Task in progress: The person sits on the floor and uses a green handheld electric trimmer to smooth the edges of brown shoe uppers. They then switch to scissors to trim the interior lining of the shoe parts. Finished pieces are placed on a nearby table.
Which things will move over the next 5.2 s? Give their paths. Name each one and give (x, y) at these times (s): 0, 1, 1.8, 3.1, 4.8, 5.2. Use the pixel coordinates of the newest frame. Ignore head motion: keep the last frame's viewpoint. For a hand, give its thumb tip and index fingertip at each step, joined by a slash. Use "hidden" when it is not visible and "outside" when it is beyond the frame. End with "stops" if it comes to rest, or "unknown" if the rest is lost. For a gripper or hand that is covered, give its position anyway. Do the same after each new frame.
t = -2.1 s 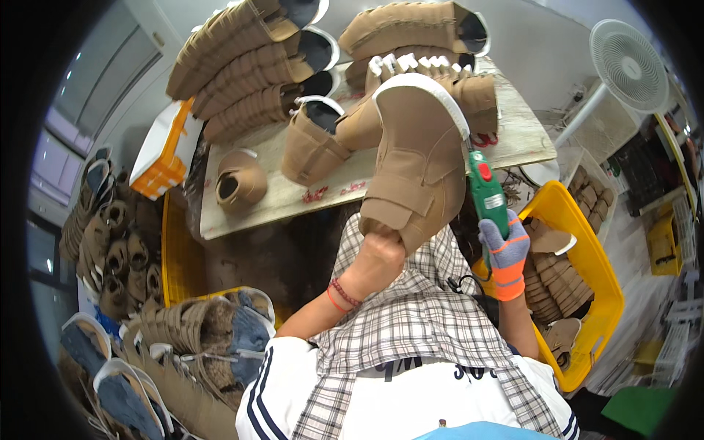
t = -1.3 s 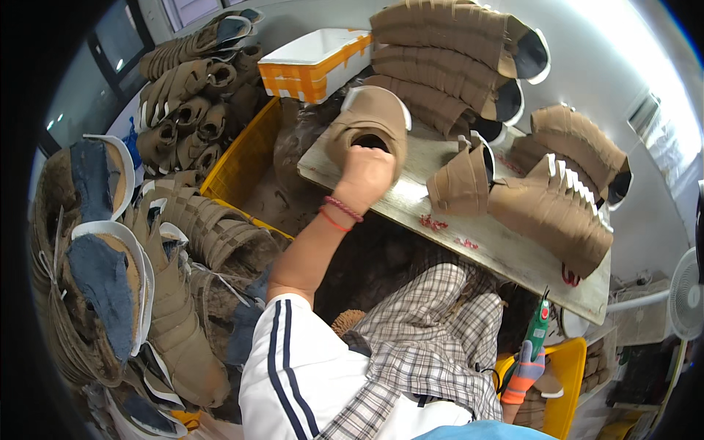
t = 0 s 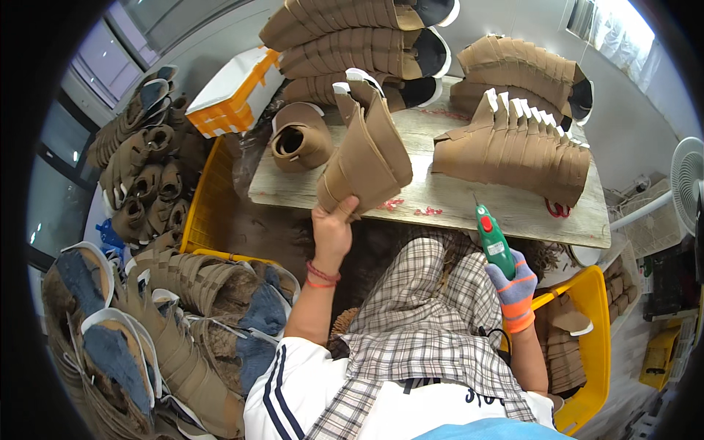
green electric trimmer: (494, 242) (509, 231) (488, 280) (491, 240) (501, 274) (496, 274)
brown shoe upper: (357, 159) (426, 185) (371, 216) (421, 169) (413, 197) (419, 202)
brown shoe upper: (387, 137) (469, 154) (408, 202) (378, 171) stops
left hand: (355, 197)/(352, 179) (426, 256)/(428, 249) (322, 198)/(332, 195) (405, 203)/(403, 183) (356, 169)/(373, 163) (364, 173)/(375, 170)
right hand: (486, 267)/(502, 251) (501, 261)/(509, 250) (484, 302)/(507, 279) (480, 272)/(497, 251) (497, 296)/(521, 275) (487, 297)/(514, 275)

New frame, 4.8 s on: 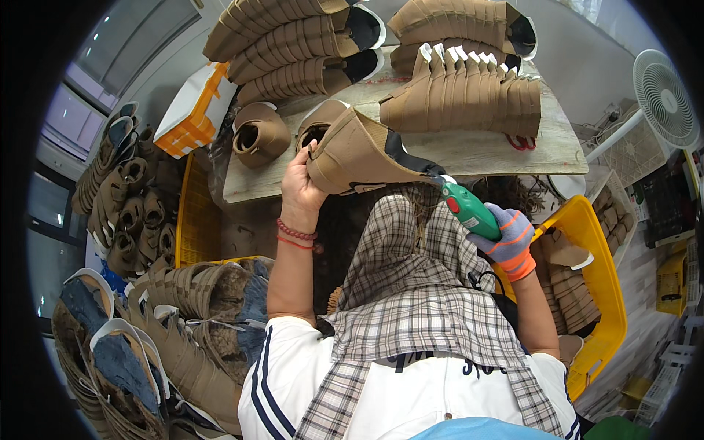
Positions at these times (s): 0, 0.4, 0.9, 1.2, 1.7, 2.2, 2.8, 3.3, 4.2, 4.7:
green electric trimmer: (469, 211) (463, 211) (479, 205) (500, 214) (499, 211) (486, 184) (462, 176) (478, 168) (479, 207) (470, 216)
brown shoe upper: (363, 156) (370, 159) (385, 160) (297, 116) (312, 124) stops
nested bunch of brown shoe uppers: (414, 99) (414, 99) (414, 99) (414, 99) (414, 99) (390, 97) (389, 122) (402, 119) (368, 152) (380, 161)
left hand: (306, 144)/(320, 135) (315, 146)/(324, 140) (372, 184)/(373, 168) (335, 159)/(326, 157) (389, 135)/(376, 124) (385, 133)/(383, 124) (376, 171)/(370, 152) (408, 197)/(406, 189) (303, 142)/(320, 132) (318, 149)/(336, 141)
right hand: (471, 235)/(489, 206) (461, 237)/(481, 207) (471, 237)/(485, 209) (493, 241)/(505, 220) (492, 235)/(508, 220) (480, 206)/(494, 193) (456, 205)/(471, 183) (472, 198)/(481, 187) (479, 233)/(501, 208) (470, 238)/(489, 210)

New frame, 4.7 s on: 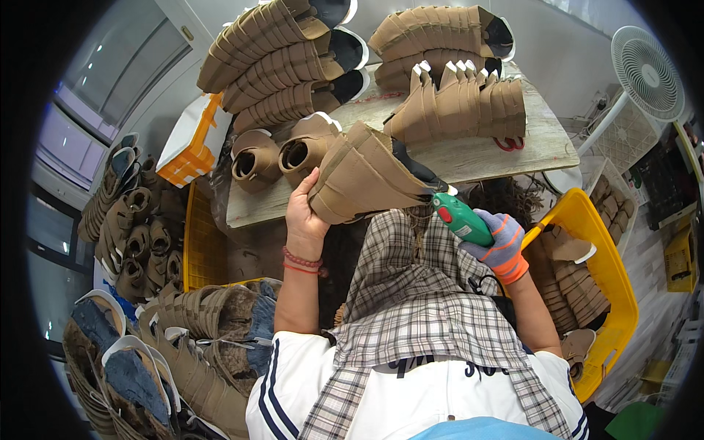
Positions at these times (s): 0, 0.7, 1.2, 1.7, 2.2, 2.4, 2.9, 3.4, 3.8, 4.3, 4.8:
green electric trimmer: (461, 220) (457, 200) (473, 211) (470, 213) (460, 201) (444, 182) (462, 184) (473, 171) (482, 200) (459, 208) (447, 218)
brown shoe upper: (255, 159) (255, 159) (255, 159) (266, 126) (243, 123) (314, 132) (391, 133) (402, 135) (371, 152) (332, 156) (350, 168)
nested bunch of brown shoe uppers: (368, 176) (351, 160) (287, 136) (316, 139) stops
left hand: (312, 170)/(327, 160) (338, 206)/(337, 188) (307, 153)/(299, 153) (265, 143)/(254, 149) (255, 161)/(247, 152) (301, 169)/(292, 152) (397, 177)/(396, 170) (405, 202)/(410, 193) (332, 155)/(340, 140) (269, 155)/(278, 144) (291, 162)/(304, 152)
right hand: (463, 242)/(479, 212) (457, 231)/(467, 203) (472, 236)/(485, 214) (468, 238)/(482, 216) (460, 224)/(472, 204) (445, 214)/(456, 189) (458, 214)/(471, 194) (472, 200)/(479, 191) (479, 222)/(494, 200) (460, 234)/(480, 198) (453, 242)/(468, 205)

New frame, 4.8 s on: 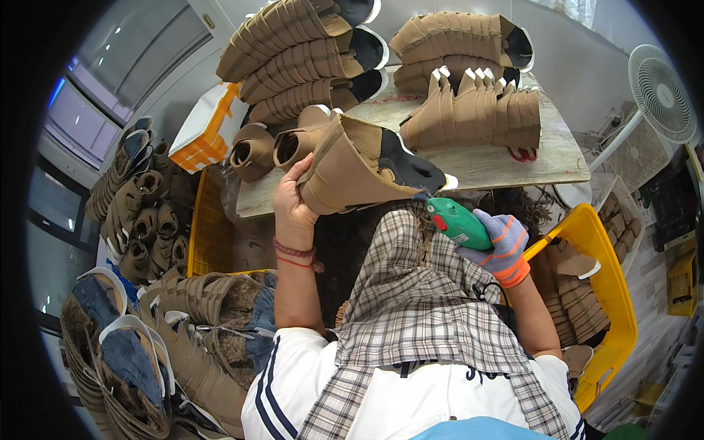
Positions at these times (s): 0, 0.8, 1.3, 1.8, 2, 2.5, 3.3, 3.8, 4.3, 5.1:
green electric trimmer: (456, 223) (478, 221) (492, 221) (496, 196) (479, 186) (471, 186) (499, 171) (480, 218) (470, 219) (487, 197)
brown shoe upper: (363, 167) (261, 121) (299, 139) stops
brown shoe upper: (425, 119) (425, 119) (425, 119) (420, 114) (390, 133) (402, 144) (403, 152) (372, 171) (381, 174) (378, 123)
brown shoe upper: hidden hidden hidden (443, 106) (414, 117) (430, 124) (435, 138) (403, 157) (411, 162) (399, 126)
left hand: (305, 157)/(319, 148) (284, 172)/(277, 159) (340, 154)/(335, 135) (419, 147)/(419, 141) (389, 164)/(389, 155) (406, 193)/(403, 189) (390, 196)/(386, 177) (325, 155)/(340, 148) (337, 158)/(352, 151) (391, 147)/(378, 143)
right hand: (460, 247)/(478, 212) (472, 249)/(486, 220) (486, 243)/(502, 226) (490, 217)/(501, 208) (474, 209)/(488, 196) (465, 211)/(480, 196) (495, 195)/(501, 188) (480, 241)/(498, 215) (471, 242)/(489, 215) (481, 220)/(496, 204)

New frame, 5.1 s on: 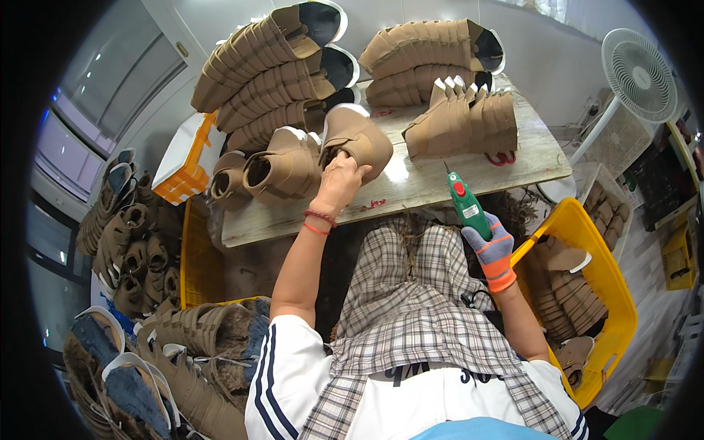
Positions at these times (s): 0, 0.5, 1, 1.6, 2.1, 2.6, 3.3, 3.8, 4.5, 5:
green electric trimmer: (468, 207) (439, 202) (458, 190) (483, 180) (472, 229) (465, 229) (483, 222) (501, 226) (512, 233) (510, 235)
brown shoe upper: (354, 143) (359, 148) (385, 138) (402, 154) (359, 167) (371, 173) (346, 113) (281, 165) stops
brown shoe upper: (374, 145) (370, 125) stops
brown shoe upper: (426, 126) (426, 126) (426, 126) (426, 126) (426, 126) (426, 126) (426, 126) (426, 126) (426, 126) (440, 128)
left hand: (368, 166)/(356, 163) (351, 179)/(347, 162) (396, 200)/(395, 194) (390, 216)/(390, 200) (306, 156)/(321, 145) (326, 160)/(341, 151) (367, 151)/(351, 148) (387, 156)/(382, 134) (404, 149)/(394, 134) (441, 160)/(437, 153)
right hand: (463, 230)/(477, 213) (438, 231)/(452, 209) (455, 221)/(463, 207) (480, 209)/(484, 199) (471, 252)/(490, 223) (463, 255)/(483, 224) (475, 249)/(491, 224) (492, 249)/(507, 235) (499, 254)/(511, 248) (504, 254)/(513, 247)

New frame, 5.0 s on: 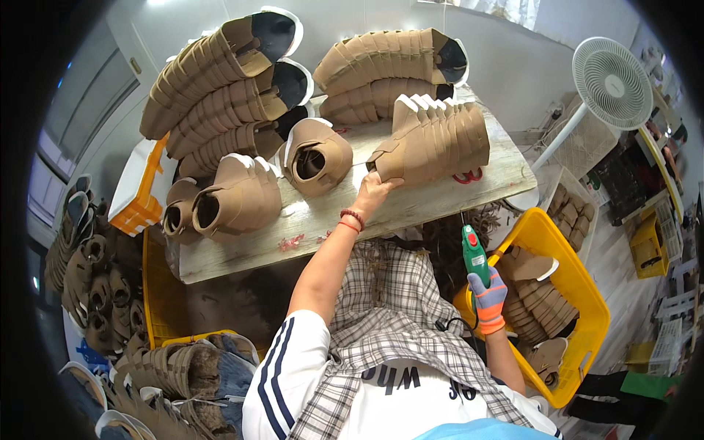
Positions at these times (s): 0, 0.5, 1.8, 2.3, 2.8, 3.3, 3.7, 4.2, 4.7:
green electric trimmer: (474, 256) (462, 231) (488, 215) (473, 262) (454, 271) (451, 268) (455, 258) (464, 249) (412, 236)
brown shoe upper: (397, 148) (358, 167) (394, 204) (351, 201) (352, 210) (361, 227) (375, 236) (303, 150) (279, 171)
nested bunch of brown shoe uppers: (424, 141) (392, 147) (430, 167) (391, 187) (390, 197) (400, 199) (413, 203) (334, 152) (334, 159)
left hand: (398, 182)/(393, 174) (359, 209)/(359, 199) (378, 253)/(377, 230) (302, 172)/(318, 165) (304, 181)/(322, 175) (322, 211)/(340, 192) (361, 255)/(366, 227) (316, 174)/(300, 174) (285, 210)/(280, 197)
right hand: (469, 277)/(477, 268) (455, 255)/(470, 240) (481, 245)/(488, 231) (467, 288)/(485, 262) (448, 296)/(471, 269) (445, 296)/(461, 267) (446, 290)/(461, 264) (456, 278)/(471, 259) (412, 267)/(425, 240)

